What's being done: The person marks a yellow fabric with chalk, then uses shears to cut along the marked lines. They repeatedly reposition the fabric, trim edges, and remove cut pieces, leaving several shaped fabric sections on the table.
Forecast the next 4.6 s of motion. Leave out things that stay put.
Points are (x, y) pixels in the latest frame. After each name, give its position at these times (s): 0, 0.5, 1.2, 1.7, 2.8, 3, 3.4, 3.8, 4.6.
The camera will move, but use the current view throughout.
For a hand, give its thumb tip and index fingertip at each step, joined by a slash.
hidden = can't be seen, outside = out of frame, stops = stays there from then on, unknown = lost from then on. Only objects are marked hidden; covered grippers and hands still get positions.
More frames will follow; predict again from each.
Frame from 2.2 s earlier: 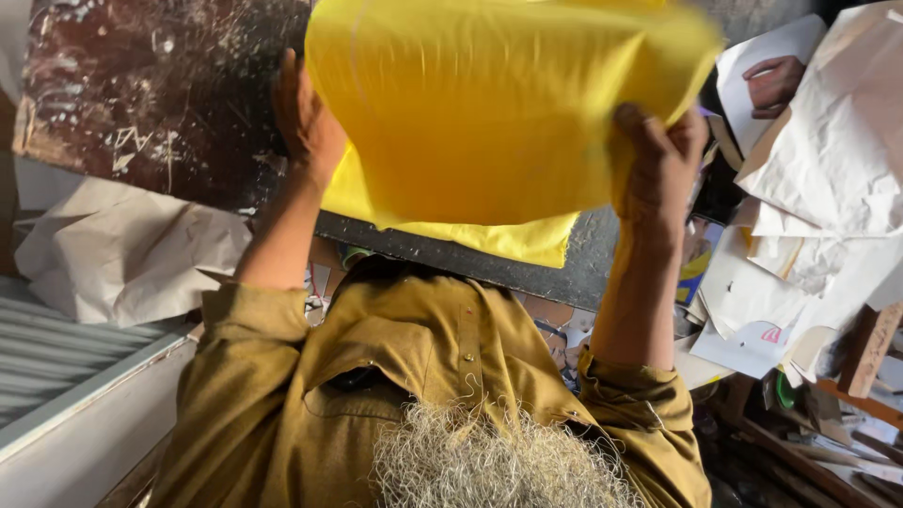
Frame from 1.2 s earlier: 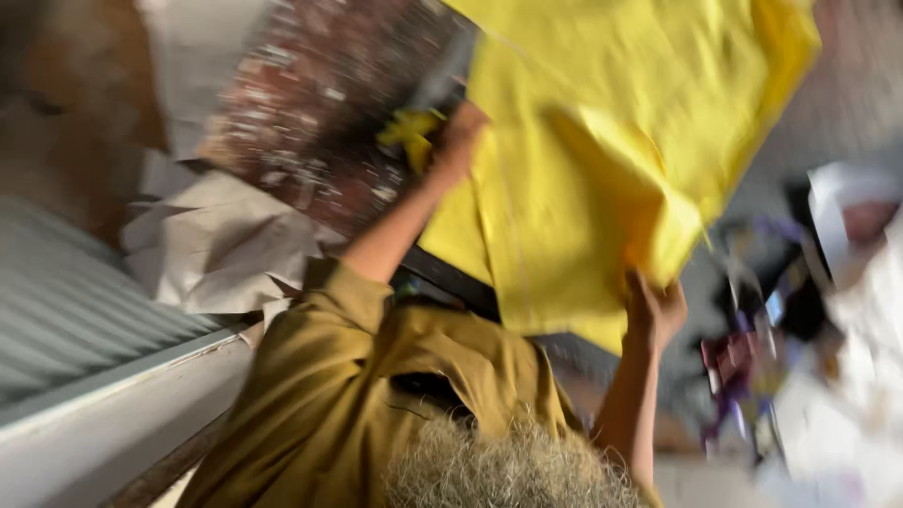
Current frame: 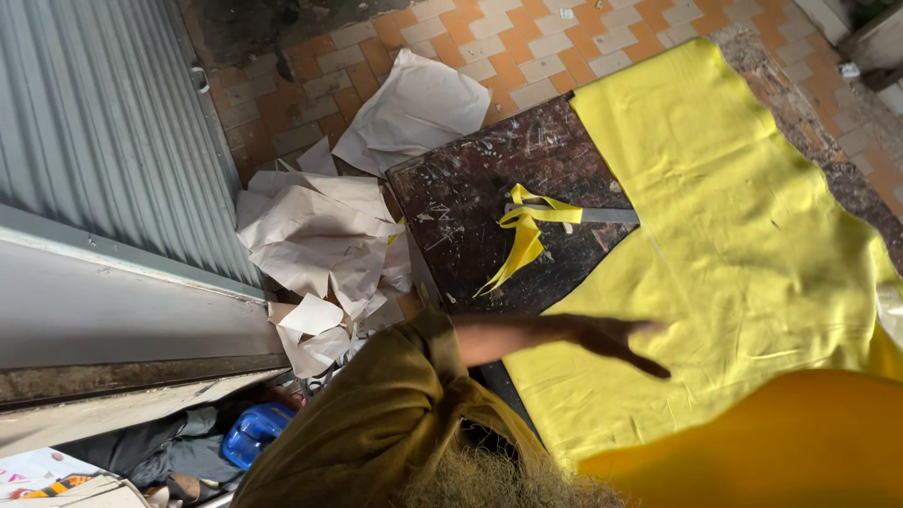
yellow fabric panel with curved edge: (762, 452) (658, 372) (669, 339) (657, 340) (645, 340) (644, 337) (666, 345) (654, 343) (647, 352)
left hand: (658, 365)/(661, 324) (580, 305)/(576, 282) (578, 306)/(577, 291) unknown
right hand: (776, 421)/(767, 408) (764, 458)/(747, 442) (701, 429)/(719, 427) (736, 384)/(745, 385) (729, 385)/(744, 390) (725, 380)/(741, 384) (704, 428)/(719, 424) (667, 448)/(677, 453) (659, 458)/(671, 468)

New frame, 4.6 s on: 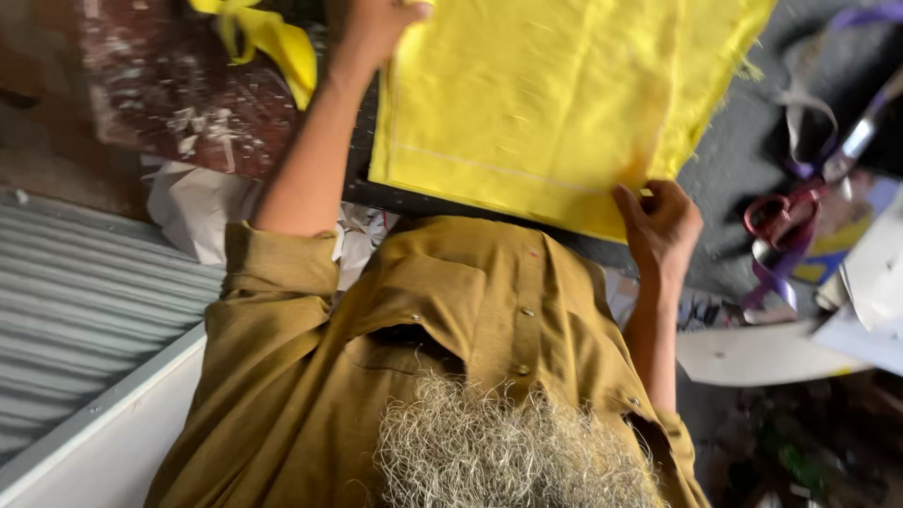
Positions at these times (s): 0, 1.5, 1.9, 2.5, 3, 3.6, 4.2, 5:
yellow fabric panel with curved edge: (529, 92) (504, 23) (457, 33) (447, 34) (461, 51) (465, 39) (468, 28) outside
red-handled shears: (818, 181) (828, 154) (783, 164) (608, 285) (561, 249) (562, 237) (577, 209) (611, 172)
left hand: (422, 7)/outside (549, 79)/outside (664, 126)/(678, 48) (527, 220)/(556, 161) (532, 164)/(541, 98) (533, 160)/(544, 94) (535, 156)/(544, 88) (539, 152)/(541, 76)
right hand: (616, 190)/(638, 186) (738, 185)/(755, 183) (754, 177)/(730, 191) (604, 331)/(590, 337) (520, 280)/(527, 285) (529, 260)/(528, 269) (539, 237)/(552, 248) (569, 206)/(580, 241)

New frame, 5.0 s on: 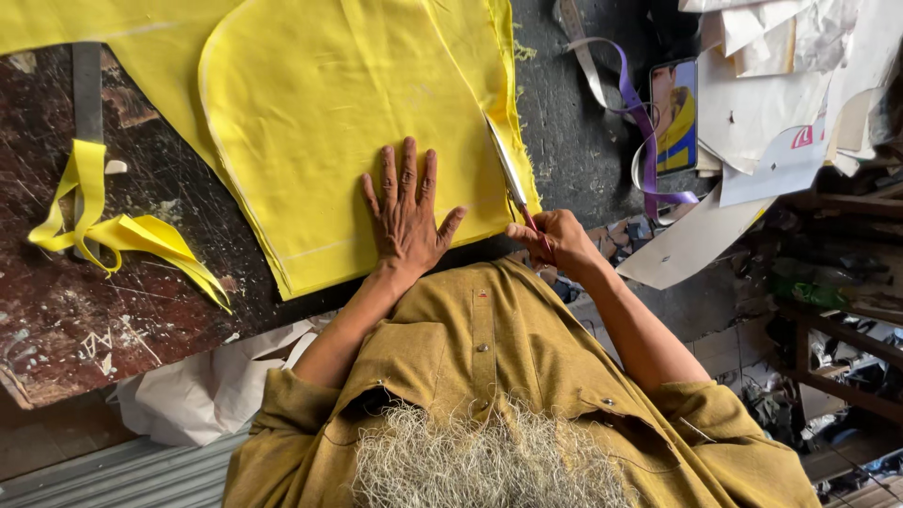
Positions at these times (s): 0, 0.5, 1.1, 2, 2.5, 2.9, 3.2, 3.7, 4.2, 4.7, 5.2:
yellow fabric panel with curved edge: (353, 127) (375, 140) (375, 145) (375, 141) (370, 136) (367, 187) (391, 177) (403, 169) stops
red-handled shears: (519, 198) (529, 179) (519, 152) (480, 84) (470, 63) (509, 39) outside outside outside outside (357, 3)
left hand: (462, 206)/(429, 152) (447, 195)/(424, 151) (456, 200)/(430, 142) (457, 191)/(425, 132) (454, 187)/(426, 128) (444, 136)/(405, 80) (470, 129)/(430, 68) (482, 120)/(439, 61) (485, 118)/(441, 58) stops
right hand: (511, 233)/(538, 253) (523, 218)/(548, 235) (514, 199)/(543, 218) (463, 117)/(497, 149) (453, 95)/(485, 127) (537, 67)/(563, 88) (576, 34)/(610, 9) (545, 11)/outside (508, 10)/outside (463, 17)/outside (419, 31)/outside

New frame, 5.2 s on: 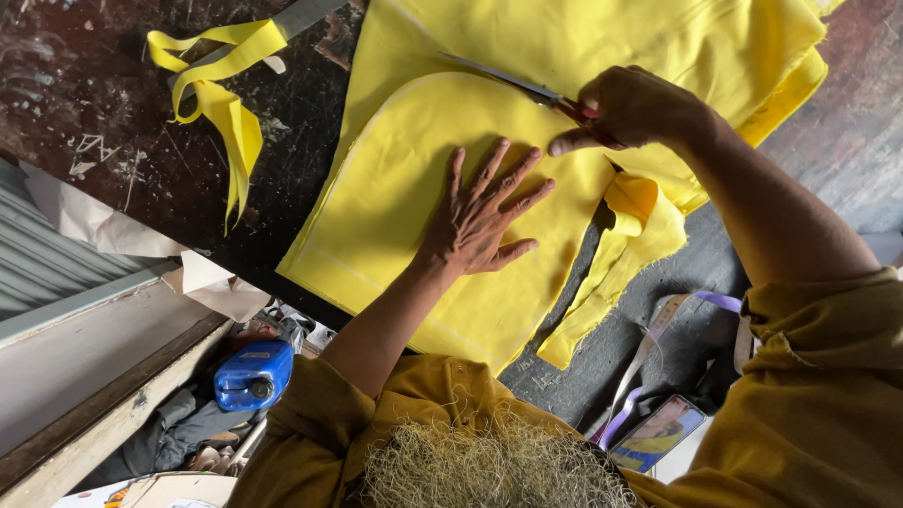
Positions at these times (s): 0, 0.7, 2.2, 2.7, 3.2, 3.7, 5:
yellow fabric panel with curved edge: (444, 219) (443, 222) (423, 208) (395, 194) (324, 156) (346, 157) (345, 154)
large yellow fabric sheet: (607, 28) (607, 28) (607, 28) (607, 28) (607, 28) (600, 197) (597, 250)
red-handled shears: (539, 93) (494, 76) (573, 269) (552, 308) (471, 328) hidden (413, 313)
left hand: (536, 245)/(550, 179) (532, 245)/(544, 179) (531, 312)/(527, 242) (334, 320)/(387, 317) (413, 278)/(415, 243) (392, 289)/(394, 281) (382, 287)/(404, 282)
right hand: (556, 156)/(603, 133) (498, 135)/(544, 109) (571, 289)/(567, 314) (535, 333)/(540, 355) (453, 354)/(460, 370) (554, 222)/(557, 238) (386, 321)/(371, 340)

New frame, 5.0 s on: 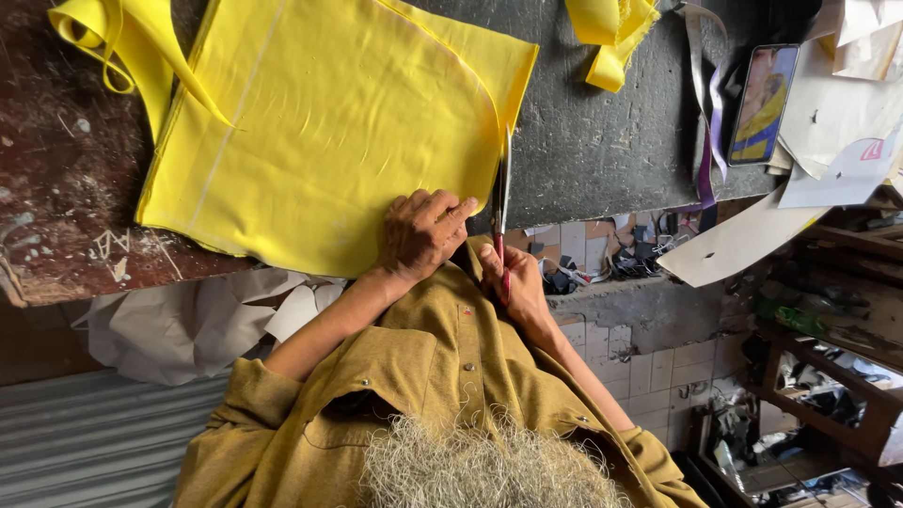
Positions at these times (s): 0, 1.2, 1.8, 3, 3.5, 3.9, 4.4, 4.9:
yellow fabric panel with curved edge: (332, 134) (349, 104) (356, 104) (366, 98) (305, 107) (314, 84) (305, 80) (307, 70)
red-handled shears: (501, 219) (535, 156) (538, 136) (532, 114) (551, 182) (512, 142) (497, 125) (490, 81)
left hand: (457, 219)/(471, 200) (461, 235)/(479, 216) (457, 240)/(475, 226) (458, 241)/(466, 232) (495, 169)/(463, 135) (477, 138)/(471, 125) (470, 130)/(466, 115) (480, 120)/(469, 113)
right hand: (485, 244)/(485, 267) (528, 204)/(540, 220) (535, 182)/(565, 197) (522, 162)/(553, 175) (548, 213)/(554, 231) (510, 182)/(530, 204) (491, 163)/(516, 184) (477, 117)/(499, 147)

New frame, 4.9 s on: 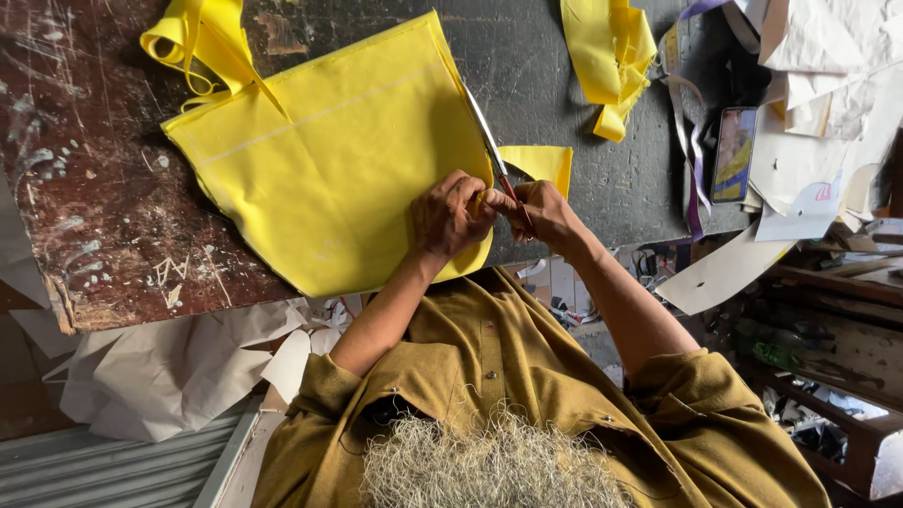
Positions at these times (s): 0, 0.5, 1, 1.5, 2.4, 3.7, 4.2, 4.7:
yellow fabric panel with curved edge: (339, 158) (344, 161) (344, 161) (350, 162) (292, 180) (326, 198) (349, 196) (322, 210)
red-handled shears: (498, 167) (491, 145) (477, 114) (476, 98) (556, 248) (503, 234) (498, 239) (463, 197)
left hand: (490, 199)/(480, 192) (492, 196)/(480, 189) (487, 195)/(485, 183) (490, 195)/(488, 185) (426, 271)/(418, 253) (462, 228)/(453, 222) (461, 227)/(468, 232) (440, 275)/(441, 266)
right hand: (489, 198)/(506, 220) (480, 167)/(495, 195) (461, 127)/(492, 160) (456, 125)/(482, 153) (575, 279)/(570, 293) (546, 226)/(504, 268) (510, 213)/(469, 251) (485, 211)/(462, 225)

